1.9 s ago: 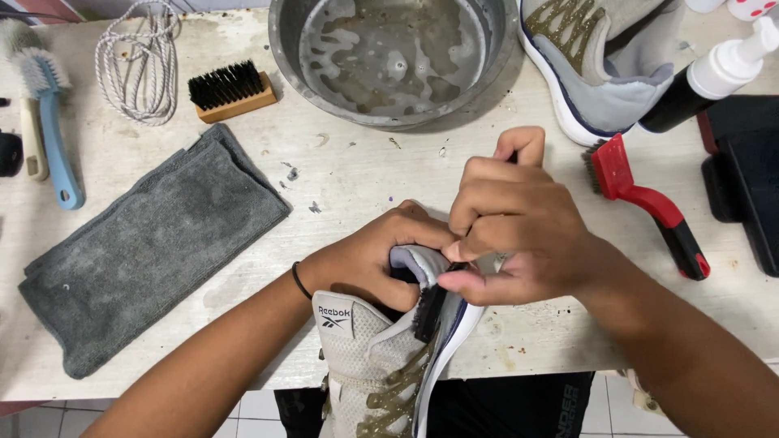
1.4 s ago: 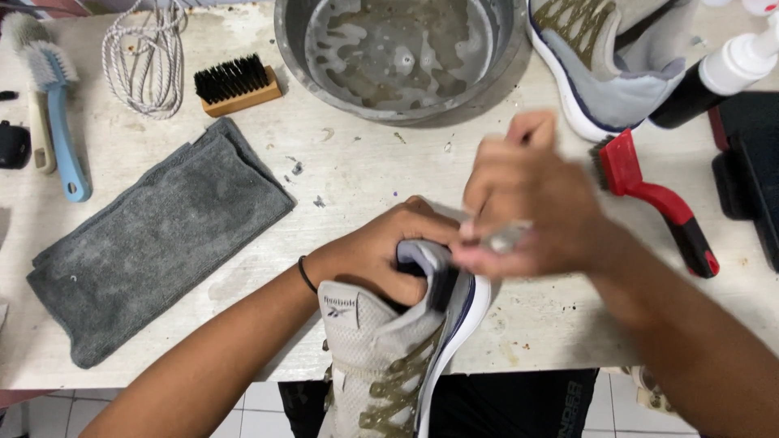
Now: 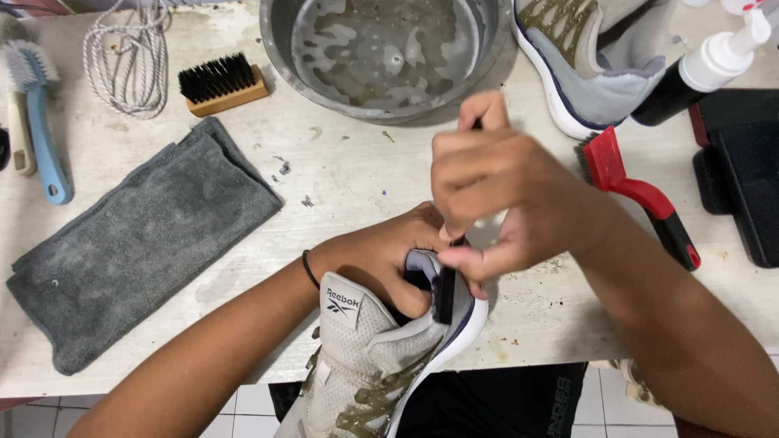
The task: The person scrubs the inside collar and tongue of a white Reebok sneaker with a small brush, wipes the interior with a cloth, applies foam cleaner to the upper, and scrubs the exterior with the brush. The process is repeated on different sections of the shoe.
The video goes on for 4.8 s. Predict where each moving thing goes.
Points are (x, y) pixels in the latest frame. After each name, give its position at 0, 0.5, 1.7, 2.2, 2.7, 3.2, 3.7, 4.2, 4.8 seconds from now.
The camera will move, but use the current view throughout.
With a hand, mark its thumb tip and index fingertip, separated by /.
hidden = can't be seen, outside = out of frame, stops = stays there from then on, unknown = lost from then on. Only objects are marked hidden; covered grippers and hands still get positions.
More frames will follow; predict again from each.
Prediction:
white Reebok sneaker: (377, 355) (377, 358) (368, 359) (372, 362) (375, 359) (372, 369) stops
small black detailing brush: (450, 262) (455, 273) (451, 293) (461, 284) (456, 275) (457, 290) (452, 318) (459, 340) (466, 300)
left hand: (441, 300)/(485, 292) (438, 303)/(483, 297) (427, 305)/(447, 301) (441, 316)/(486, 310) (437, 317)/(484, 304) (441, 334)/(486, 311) (440, 336)/(455, 305) (444, 338)/(452, 308) (445, 328)/(488, 323)
right hand: (439, 253)/(471, 242) (438, 269)/(479, 246) (437, 294)/(472, 277) (444, 283)/(473, 271) (446, 263)/(482, 252) (444, 278)/(480, 268) (441, 323)/(472, 307) (445, 347)/(472, 323) (456, 309)/(488, 280)

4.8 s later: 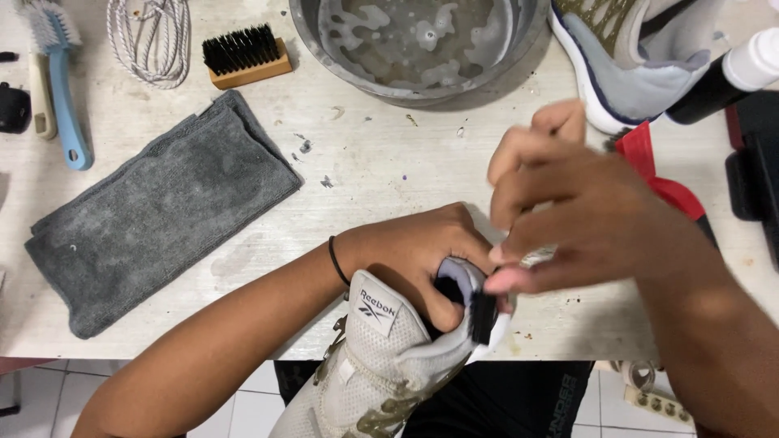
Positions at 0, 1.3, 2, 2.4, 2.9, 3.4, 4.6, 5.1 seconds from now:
small black detailing brush: (492, 287) (476, 307) (481, 305) (476, 313) (474, 322) (485, 285) (479, 302) (480, 313)
left hand: (463, 316)/(508, 313) (451, 308)/(479, 301) (456, 312)/(477, 309) (451, 314)/(483, 301) (450, 314)/(480, 308) (458, 312)/(511, 311) (455, 319)/(466, 308) (450, 324)/(475, 311)
right hand: (481, 296)/(515, 269) (467, 322)/(496, 284) (465, 314)/(501, 283) (456, 329)/(484, 303) (467, 335)/(491, 306) (473, 299)/(511, 273) (453, 313)/(504, 306) (477, 331)/(490, 312)

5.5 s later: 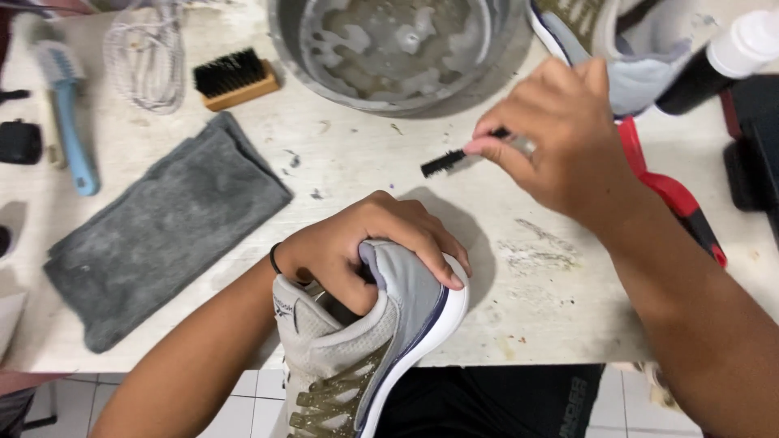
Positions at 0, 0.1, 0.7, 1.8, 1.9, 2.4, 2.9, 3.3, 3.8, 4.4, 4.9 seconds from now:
white Reebok sneaker: (363, 343) (342, 348) (343, 344) (387, 323) (385, 322) (391, 327) (391, 330) (389, 330) (393, 333) (362, 334) (351, 337)
small black detailing brush: (475, 148) (463, 159) (449, 156) (449, 214) (448, 217) (462, 192) (473, 178) (471, 183) (478, 182) (455, 226) (449, 236)
left hand: (386, 297)/(449, 290) (363, 297)/(424, 284) (387, 277)/(431, 271) (409, 243)/(426, 215) (408, 240)/(420, 217) (407, 236)/(413, 213) (406, 239)/(408, 209) (407, 242)/(402, 217) (411, 245)/(407, 218) (412, 269)/(408, 243) (417, 280)/(415, 248)
right hand: (464, 147)/(483, 145) (466, 161)/(463, 154) (455, 156)/(455, 161) (431, 231)/(446, 209) (427, 236)/(448, 210) (434, 209)/(464, 183) (438, 196)/(476, 169) (443, 206)/(472, 180) (445, 208)/(475, 168) (425, 247)/(453, 214) (422, 253)/(449, 222)

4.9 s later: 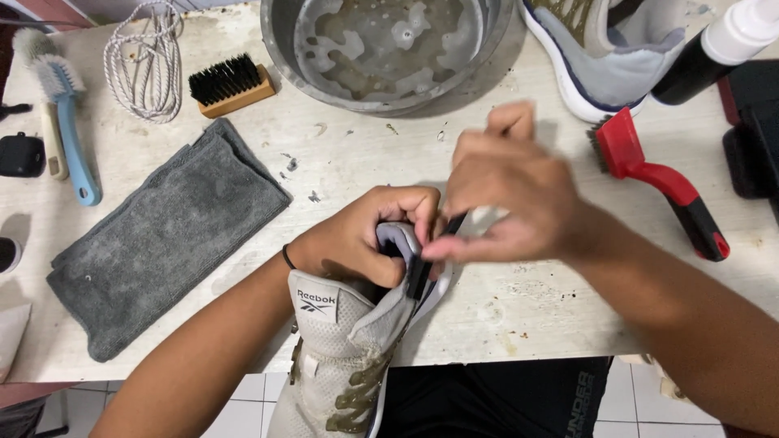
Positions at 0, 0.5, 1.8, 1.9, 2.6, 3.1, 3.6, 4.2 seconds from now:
white Reebok sneaker: (353, 336) (349, 337) (452, 358) stops
small black detailing brush: (448, 231) (455, 234) (502, 157) (504, 183) (528, 134) stops
gray microfiber cloth: (169, 237) (169, 237) (190, 231) (209, 212) (371, 181) (374, 176) (360, 179) (351, 174)
left hand: (418, 277)/(414, 245) (415, 279)/(414, 247) (223, 187)/(183, 167) (238, 164)/(209, 146) (387, 237)/(428, 237) (427, 244)/(427, 231) (409, 232)/(435, 233) (428, 228)/(434, 219)
right hand: (421, 250)/(447, 217) (431, 255)/(453, 211) (462, 203)/(469, 163) (445, 197)/(449, 182) (477, 124)/(485, 126) (473, 123)/(486, 125) (471, 124)/(481, 130) (470, 117)/(477, 124)

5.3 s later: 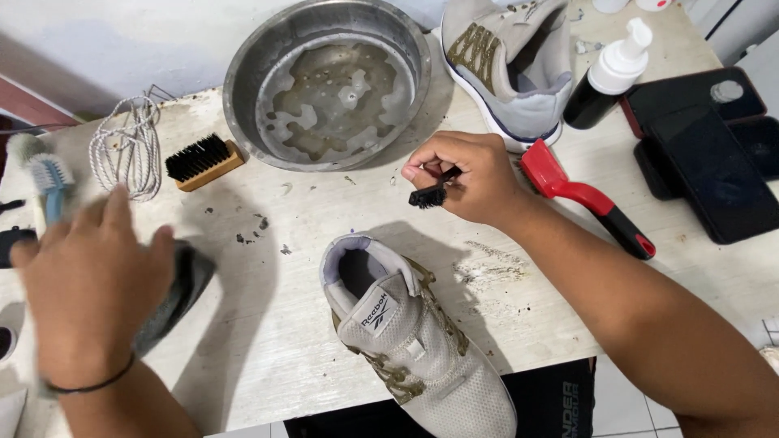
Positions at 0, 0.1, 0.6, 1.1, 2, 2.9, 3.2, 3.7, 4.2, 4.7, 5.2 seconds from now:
white Reebok sneaker: (411, 341) (411, 341) (403, 341) (309, 312) (324, 326) (342, 325) (329, 330) (325, 344) (315, 355) (294, 358) (292, 361)
small black detailing brush: (446, 181) (437, 176) (422, 134) (410, 111) (383, 33) (410, 139) stops
gray microfiber cloth: (168, 292) (89, 334) stops
black foam cleaner bottle with white pump: (606, 78) (606, 78) (606, 78) (606, 78) (606, 78) (606, 78) (592, 79) (582, 110) (405, 236) (407, 221) (400, 267)
left hand: (166, 232)/(120, 194) (242, 210)/(229, 151) (354, 269)/(377, 244) (215, 254)/(282, 207) (232, 257)/(297, 221) (271, 253)/(314, 210) (246, 266)/(293, 215) (252, 279)/(306, 228) (283, 272)/(329, 243) (252, 275)/(302, 237) (266, 275)/(309, 242)
right hand: (404, 168)/(409, 173) (411, 175)/(406, 174) (414, 140)/(404, 168) (434, 124)/(428, 109) (396, 34)/(377, 27) (486, 111)/(482, 100) (583, 94)/(644, 19) (536, 122)/(644, 30) (403, 216)/(388, 224) (397, 248)/(397, 191) (390, 273)/(370, 265)

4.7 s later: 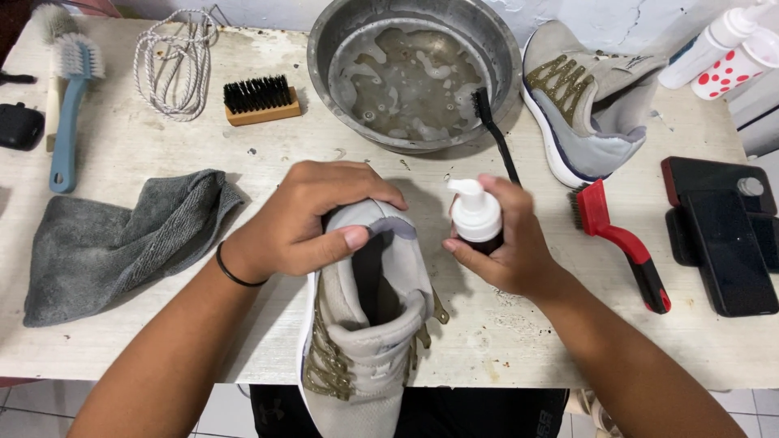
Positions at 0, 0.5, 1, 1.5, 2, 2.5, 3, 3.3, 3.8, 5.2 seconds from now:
white Reebok sneaker: (368, 326) (358, 328) (365, 327) (367, 320) (412, 276) (426, 288) (417, 291) (411, 293) (408, 294) (419, 288)
black foam cleaner bottle with white pump: (477, 221) (465, 264) (468, 258) (483, 243) (531, 206) (533, 211) (495, 270) (470, 273) (475, 299) (739, 122)
left hand: (367, 231)/(403, 207) (377, 235)/(407, 214) (374, 233)/(411, 217) (384, 215)/(413, 211) (373, 165)/(388, 143) (413, 258)/(406, 254) (403, 224)/(380, 253) (408, 230)/(379, 250) (407, 228)/(381, 250) (374, 188)/(389, 189)
right hand: (449, 245)/(481, 190) (439, 267)/(445, 254) (452, 253)/(456, 241) (463, 246)/(477, 202) (492, 210)/(557, 149) (492, 215)/(547, 169) (469, 274)/(469, 260) (448, 278)/(432, 269) (454, 313)/(440, 298) (706, 108)/(771, 87)

